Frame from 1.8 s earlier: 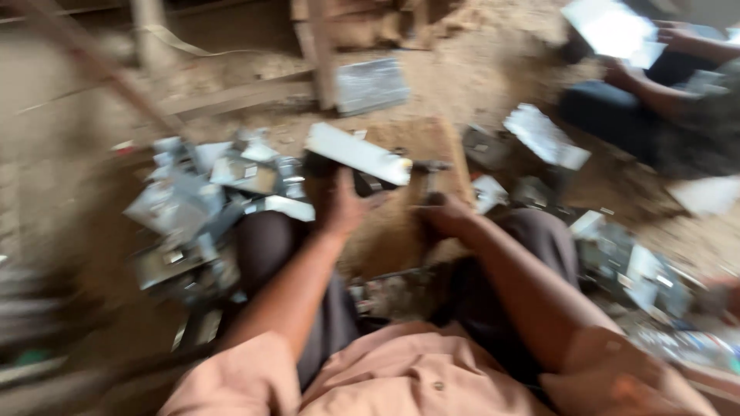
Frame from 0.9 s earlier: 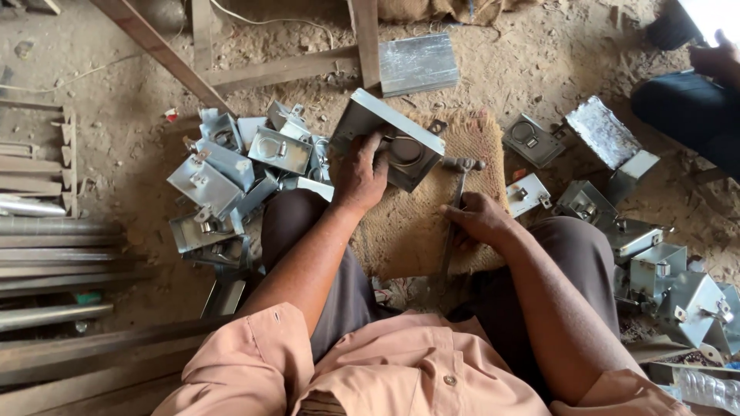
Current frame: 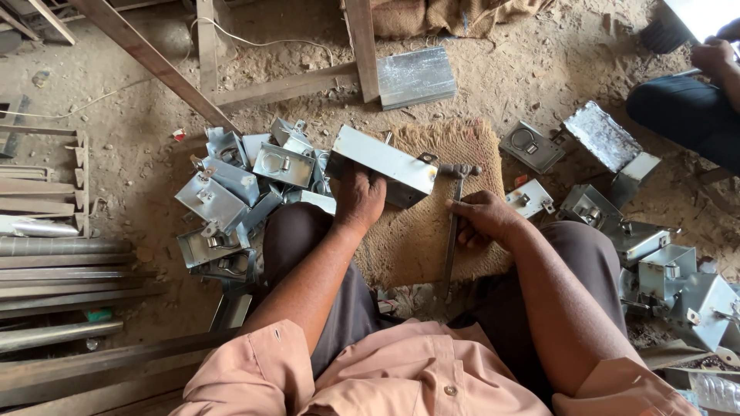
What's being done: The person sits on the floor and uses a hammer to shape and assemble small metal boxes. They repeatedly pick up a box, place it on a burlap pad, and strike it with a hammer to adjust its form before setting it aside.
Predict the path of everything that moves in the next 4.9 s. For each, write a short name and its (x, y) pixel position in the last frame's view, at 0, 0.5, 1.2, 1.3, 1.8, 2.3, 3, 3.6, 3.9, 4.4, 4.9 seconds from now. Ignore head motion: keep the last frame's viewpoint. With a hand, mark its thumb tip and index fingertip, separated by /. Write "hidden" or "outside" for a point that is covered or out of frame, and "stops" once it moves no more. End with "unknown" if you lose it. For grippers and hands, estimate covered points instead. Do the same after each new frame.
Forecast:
long metal box with latch: (383, 166) (381, 171) (368, 169) (364, 168) (368, 167) (370, 167) stops
left hand: (382, 172)/(373, 155) (378, 170)/(376, 165) (364, 177)/(362, 159) (360, 178)/(360, 160) (363, 175)/(360, 159) (366, 176)/(364, 159) (371, 172)/(366, 157) (363, 178)/(360, 157) (376, 180)/(365, 167) (388, 185)/(374, 165) (381, 187)/(378, 169)

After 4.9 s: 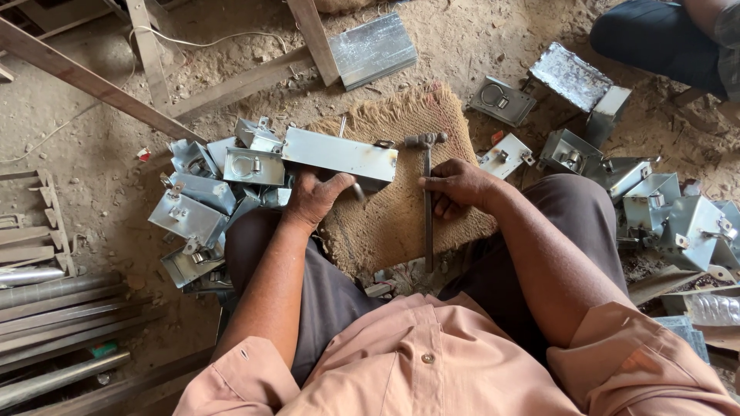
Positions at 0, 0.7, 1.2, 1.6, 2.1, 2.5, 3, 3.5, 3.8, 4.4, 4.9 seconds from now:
long metal box with latch: (340, 158) (339, 160) (340, 160) (339, 163) (344, 160) (370, 156) stops
left hand: (350, 178)/(346, 160) (335, 198)/(337, 161) (333, 178)/(334, 162) (330, 176)/(330, 159) (329, 170)/(341, 163) (356, 167)/(360, 154) (354, 172)/(354, 160) (356, 172)/(358, 161) (356, 172)/(358, 161) (356, 174)/(359, 166) (356, 174)/(359, 169)

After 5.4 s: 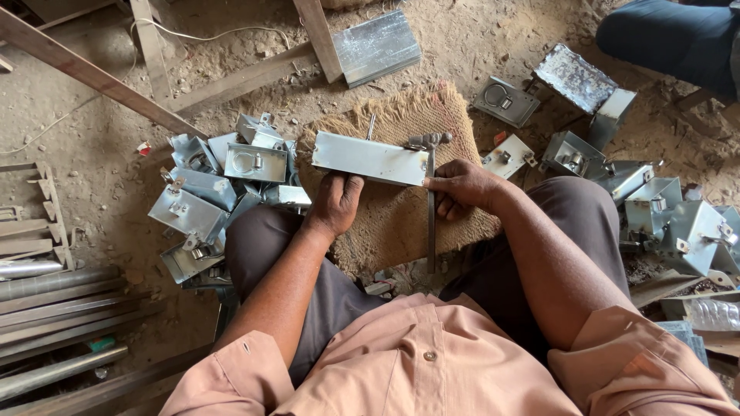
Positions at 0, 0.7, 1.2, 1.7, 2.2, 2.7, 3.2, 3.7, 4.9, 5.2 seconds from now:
long metal box with latch: (369, 158) (369, 159) (371, 160) (371, 158) (372, 159) (372, 158) (373, 159) (373, 160) (353, 150) (378, 164)
left hand: (359, 172)/(362, 171) (359, 172)/(363, 171) (359, 173)/(363, 165) (360, 172)/(362, 162) (360, 171)/(362, 164) (360, 171)/(362, 162) (361, 171)/(361, 159) (361, 172)/(364, 164) (330, 163)/(349, 160) (363, 176)/(366, 169)

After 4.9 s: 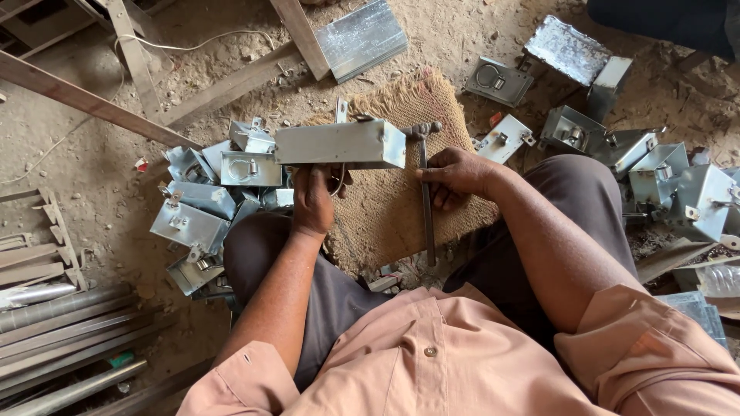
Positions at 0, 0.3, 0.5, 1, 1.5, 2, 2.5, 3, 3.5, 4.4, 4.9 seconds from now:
long metal box with latch: (340, 146) (368, 158) (359, 154) (292, 141) (260, 168) (274, 168) (276, 165) (280, 164) (278, 166) (279, 168) (284, 170)
ball-peen hammer: (423, 163) (424, 165) (423, 162) (423, 163) (426, 161) (363, 199) (342, 188) (345, 194) (348, 189) (393, 163) (391, 164)
left hand: (316, 161)/(337, 156) (353, 171)/(356, 164) (344, 168)/(351, 157) (285, 158)/(292, 146) (256, 177)/(259, 164) (274, 179)/(275, 164) (280, 180)/(280, 167) (282, 177)/(280, 164) (281, 180)/(281, 170) stops
right hand: (418, 172)/(426, 181) (419, 173)/(427, 184) (419, 183)/(425, 183) (420, 185)/(426, 185) (421, 176)/(415, 174) (382, 234)/(378, 207) (363, 223)/(356, 193) (367, 223)/(357, 193) (364, 219)/(357, 188) (387, 194)/(390, 189) (382, 196)/(389, 190)

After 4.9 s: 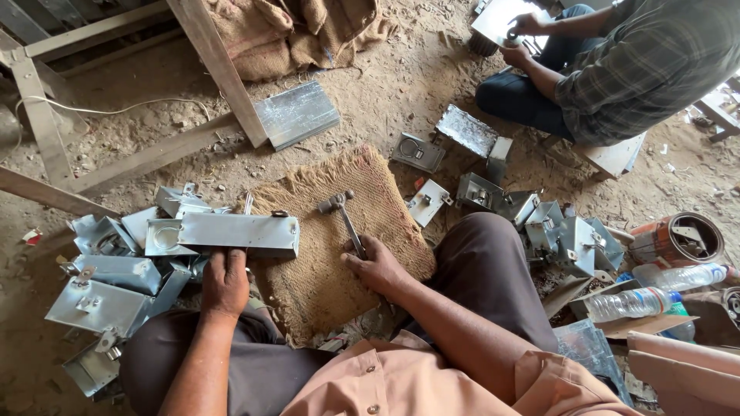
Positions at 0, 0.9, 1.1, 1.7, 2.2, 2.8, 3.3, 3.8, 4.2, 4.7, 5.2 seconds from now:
long metal box with latch: (238, 233) (240, 235) (243, 232) (246, 232) (249, 231) (251, 232) (251, 232) (252, 232) (253, 232) (255, 229) (260, 227)
left hand: (237, 245)/(238, 235) (238, 245)/(239, 239) (242, 245)/(239, 246) (245, 243)/(244, 244) (247, 241)/(247, 244) (248, 241)/(250, 244) (249, 240)/(252, 244) (249, 240)/(252, 243) (250, 240)/(253, 241) (250, 242)/(251, 248) (257, 241)/(253, 246)

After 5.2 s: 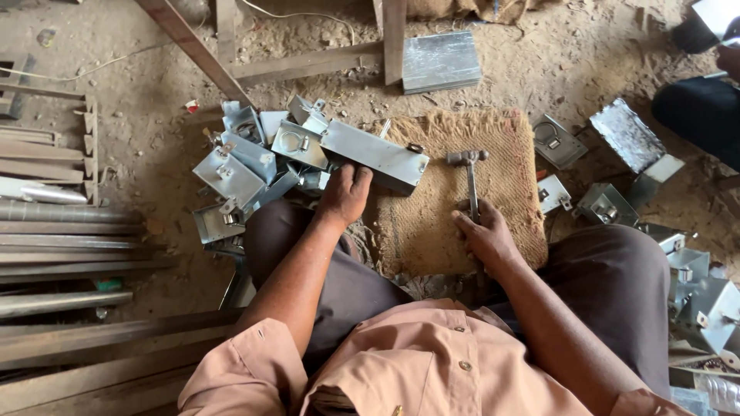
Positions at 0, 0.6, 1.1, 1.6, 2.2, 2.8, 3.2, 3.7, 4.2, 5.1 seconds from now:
long metal box with latch: (373, 156) (374, 158) (365, 156) (372, 160) (379, 147) (414, 146) (412, 145) (414, 146) (415, 145) (406, 167)
ball-peen hammer: (472, 183) (470, 183) (469, 181) (471, 182) (472, 184) (471, 185) (471, 184) (471, 183) (472, 184) (489, 185)
left hand: (368, 168)/(361, 172) (368, 167)/(360, 177) (362, 167)/(355, 176) (369, 171)/(378, 175) (390, 177)/(385, 151) (418, 183)/(418, 143) (411, 191)/(412, 142) (411, 190)/(411, 143) (414, 189)/(413, 145) (419, 181)/(405, 152)
right hand: (454, 214)/(458, 210) (454, 214)/(458, 209) (451, 211)/(456, 207) (454, 211)/(459, 209) (456, 214)/(457, 209) (456, 213)/(456, 207) (454, 213)/(456, 208) (454, 214)/(458, 208) (456, 212)/(457, 209) (482, 210)/(476, 206)

